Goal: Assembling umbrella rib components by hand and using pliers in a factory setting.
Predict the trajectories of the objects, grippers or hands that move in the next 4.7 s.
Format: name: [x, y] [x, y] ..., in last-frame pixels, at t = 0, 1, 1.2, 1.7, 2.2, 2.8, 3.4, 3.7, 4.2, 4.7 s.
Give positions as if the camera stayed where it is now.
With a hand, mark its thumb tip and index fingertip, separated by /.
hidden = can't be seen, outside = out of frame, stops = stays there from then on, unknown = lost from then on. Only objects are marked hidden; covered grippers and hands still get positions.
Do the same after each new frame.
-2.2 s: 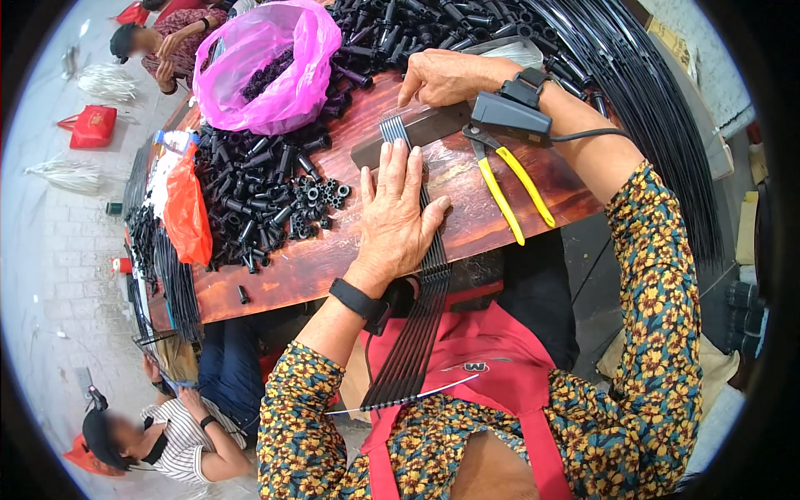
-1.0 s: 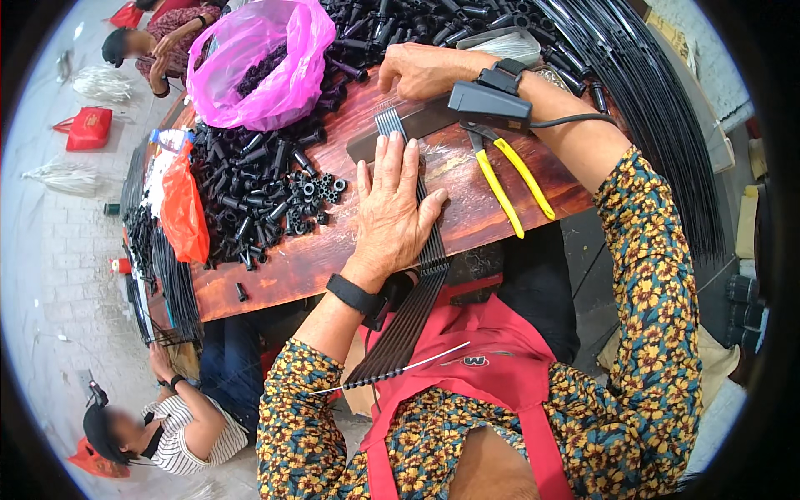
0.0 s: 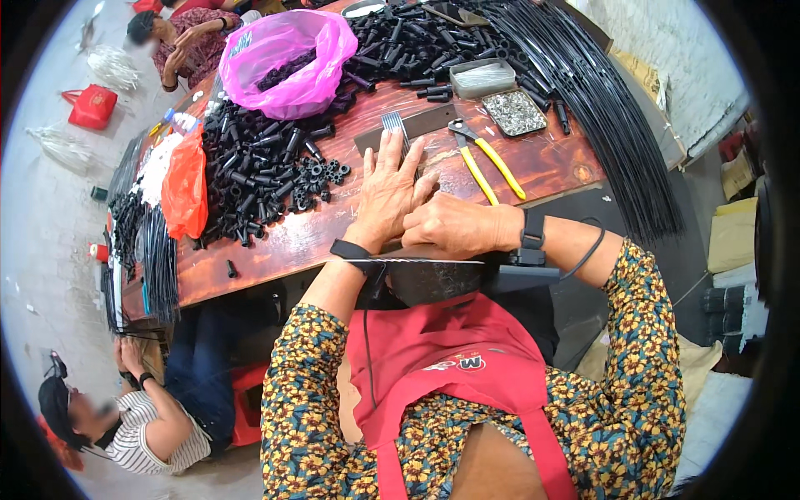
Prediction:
bundle of black umbrella ribs: [419, 250] [429, 220] [453, 169] [436, 218] [396, 238] [362, 241] [383, 199] [438, 220] [408, 208] [395, 206]
left hand: [433, 178]/[418, 138] [441, 173]/[430, 141] [432, 163]/[439, 143] [394, 174]/[453, 185] [382, 201]/[393, 200] [308, 235]/[318, 224] [399, 210]/[425, 198] [364, 259]/[362, 241] [418, 289]/[428, 283] [446, 323]/[442, 311]
right hand: [420, 260]/[419, 246] [428, 253]/[426, 241] [419, 222]/[417, 210] [395, 118]/[395, 121] [421, 171]/[413, 177] [365, 244]/[360, 218] [425, 128]/[418, 131] [439, 155]/[437, 145] [418, 199]/[404, 179] [413, 264]/[408, 251]

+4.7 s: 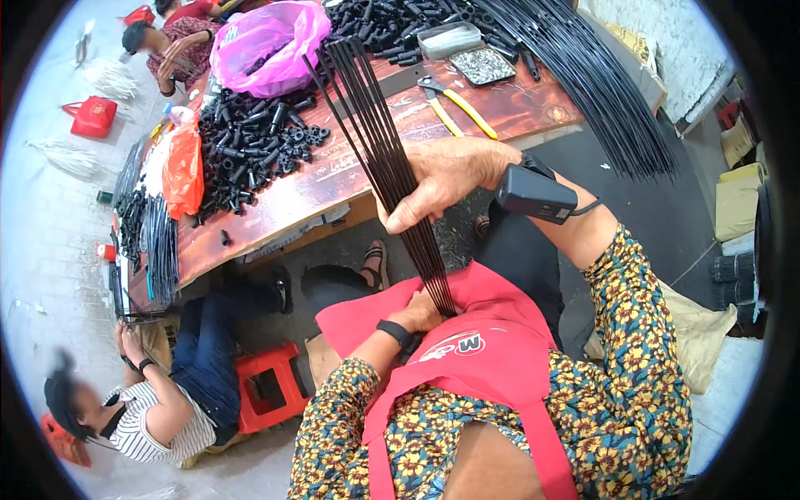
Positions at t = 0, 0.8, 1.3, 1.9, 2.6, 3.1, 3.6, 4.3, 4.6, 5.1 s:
bundle of black umbrella ribs: [394, 181] [365, 196] [406, 255] [421, 307] [423, 298] stops
left hand: [454, 316]/[451, 302] [302, 92]/[313, 71] [322, 190]/[288, 103] [344, 220]/[353, 208] [323, 204]/[345, 197] [344, 200]/[356, 194] [362, 215]/[362, 210] [301, 237]/[306, 230] [216, 253]/[214, 251] [232, 218]/[236, 216]
right hand: [393, 232]/[393, 220] [374, 244]/[362, 246] [385, 248]/[394, 257] [367, 248]/[372, 259] [371, 236]/[375, 252] [373, 234]/[375, 248] [374, 230]/[375, 247] [385, 234]/[387, 253] [387, 228]/[389, 247] [387, 226]/[389, 247]

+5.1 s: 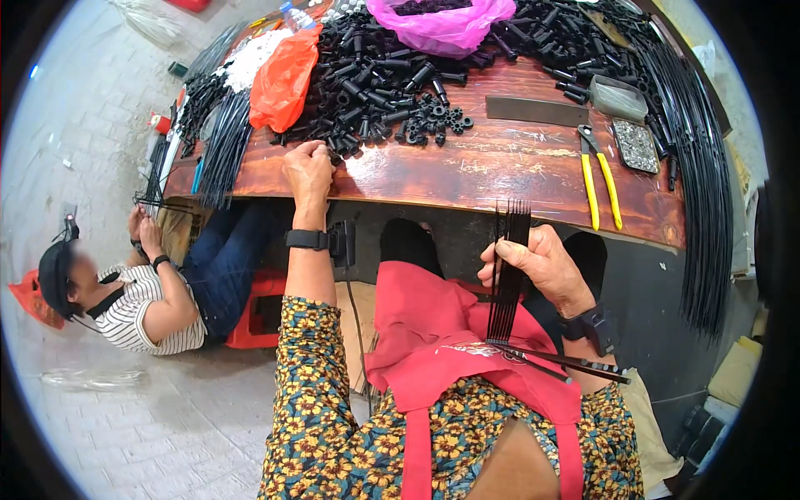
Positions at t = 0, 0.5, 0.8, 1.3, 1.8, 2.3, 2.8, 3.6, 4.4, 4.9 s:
small black plastic top cap: hidden hidden hidden [326, 159] [323, 158] [470, 188] [482, 185] stops
black plastic runner sleeve: hidden hidden hidden [303, 164] [303, 169] [445, 178] [457, 173] stops
left hand: [322, 147]/[325, 146] [349, 115]/[350, 105] [330, 119]/[328, 96] [317, 166]/[311, 177] [325, 165]/[321, 167] [454, 189]/[458, 169] [470, 185]/[471, 165] [474, 185]/[480, 164] stops
right hand: [501, 243]/[488, 259] [502, 241]/[490, 259] [505, 246]/[494, 262] [500, 250]/[489, 265] [496, 260]/[488, 276] [491, 253]/[480, 266] [493, 253]/[482, 268] [495, 253]/[487, 268] [500, 247]/[489, 263] [505, 247]/[493, 263]

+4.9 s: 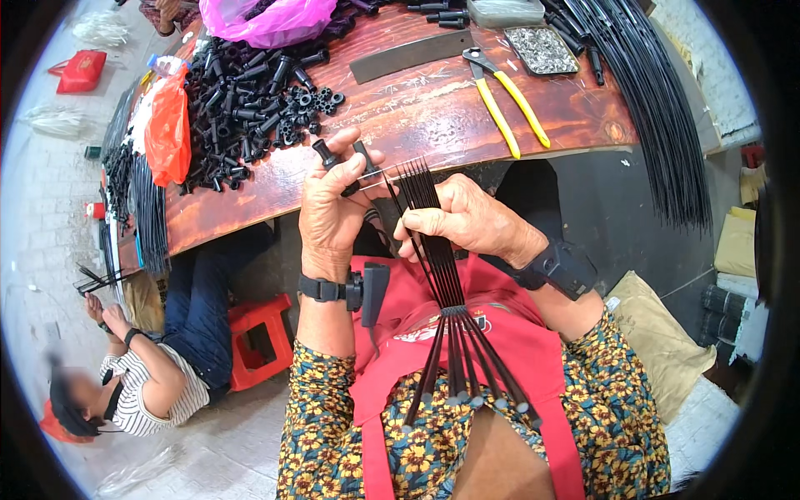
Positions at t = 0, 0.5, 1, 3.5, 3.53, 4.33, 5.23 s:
black plastic runner sleeve: [329, 157] [330, 160] [334, 160] [321, 193] stops
left hand: [353, 163]/[353, 135] [357, 165]/[357, 135] [360, 164]/[358, 134] [364, 172]/[355, 161] [365, 171]/[356, 160] [346, 180]/[355, 161] [360, 178]/[340, 140]
right hand: [407, 219]/[406, 238] [408, 218]/[406, 237] [406, 216]/[404, 237] [395, 201]/[414, 213] [395, 201]/[414, 214] [394, 197]/[387, 207] [395, 203]/[399, 215]

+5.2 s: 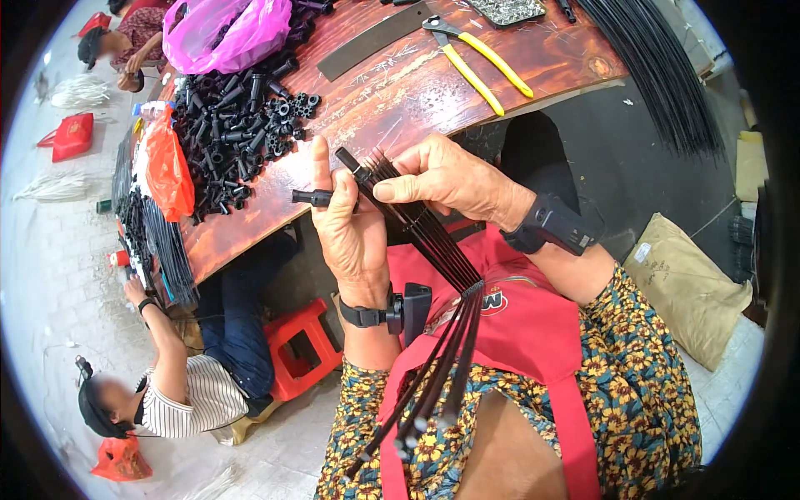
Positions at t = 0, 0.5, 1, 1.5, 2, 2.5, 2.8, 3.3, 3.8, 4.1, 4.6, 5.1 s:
bundle of black umbrella ribs: [460, 275] [462, 281] [460, 276] [456, 274] [446, 266] [461, 268] [444, 261] [450, 268] [445, 274] [448, 275] [441, 271] [440, 270]
small black plastic top cap: [350, 161] [352, 163] [347, 163] [360, 159] [365, 144] [397, 150] [359, 146] [374, 159] [365, 151] [372, 152] [369, 161] [373, 161]
black plastic runner sleeve: [315, 197] [319, 205] [315, 205] [324, 199] [328, 193] [309, 180] [296, 124] [335, 119] [335, 113] [339, 117] [337, 125] [341, 123]
left hand: [343, 174]/[319, 141] [344, 181]/[326, 148] [337, 180]/[324, 150] [353, 174]/[340, 146] [365, 175]/[346, 137] [313, 189]/[308, 166] [297, 132]/[296, 111] [338, 130]/[332, 112] [338, 127]/[348, 101] [348, 128]/[347, 113] [346, 133]/[339, 117] [353, 132]/[349, 99]
right hand: [380, 191]/[390, 201] [383, 185]/[401, 200] [386, 166]/[395, 194] [383, 187]/[358, 156] [385, 171]/[367, 155] [416, 176]/[408, 171] [384, 174]/[369, 165] [393, 177]/[377, 168] [388, 173]/[376, 169] [395, 173]/[382, 167] [392, 177]/[373, 169] [393, 174]/[381, 171]

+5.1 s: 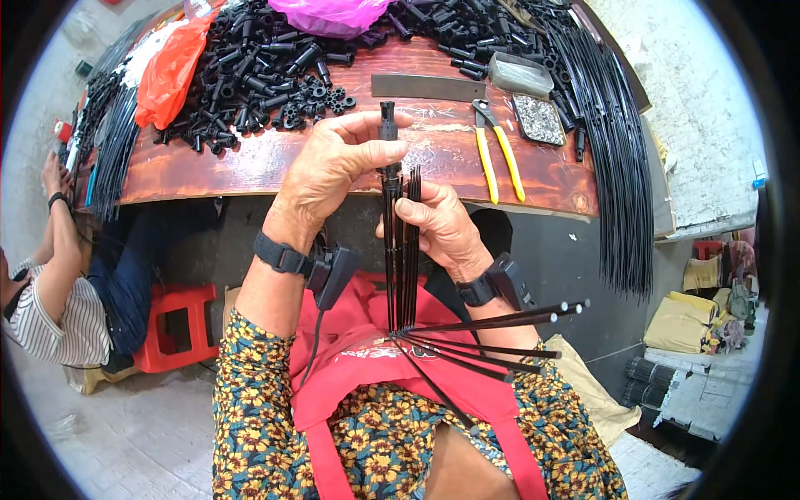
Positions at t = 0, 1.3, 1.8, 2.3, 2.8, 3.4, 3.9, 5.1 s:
bundle of black umbrella ribs: [401, 300] [408, 302] [411, 300] [413, 300] [424, 303] [432, 299] [416, 302] [385, 271]
black plastic runner sleeve: [389, 135] [388, 143] [393, 151] [389, 151] [384, 160] [385, 153] [393, 150] [355, 143]
left hand: [399, 149]/[404, 121] [391, 173]/[391, 92] [396, 191]/[409, 127] [399, 190]/[404, 127] [387, 194]/[394, 122] [380, 209]/[371, 116] [385, 197]/[379, 110] [371, 174]/[365, 161]
right hand: [400, 201]/[385, 193] [399, 198]/[387, 190] [403, 198]/[389, 191] [400, 198]/[389, 196] [397, 203]/[384, 194] [395, 210]/[378, 195] [404, 205]/[390, 198] [362, 191]/[353, 164]

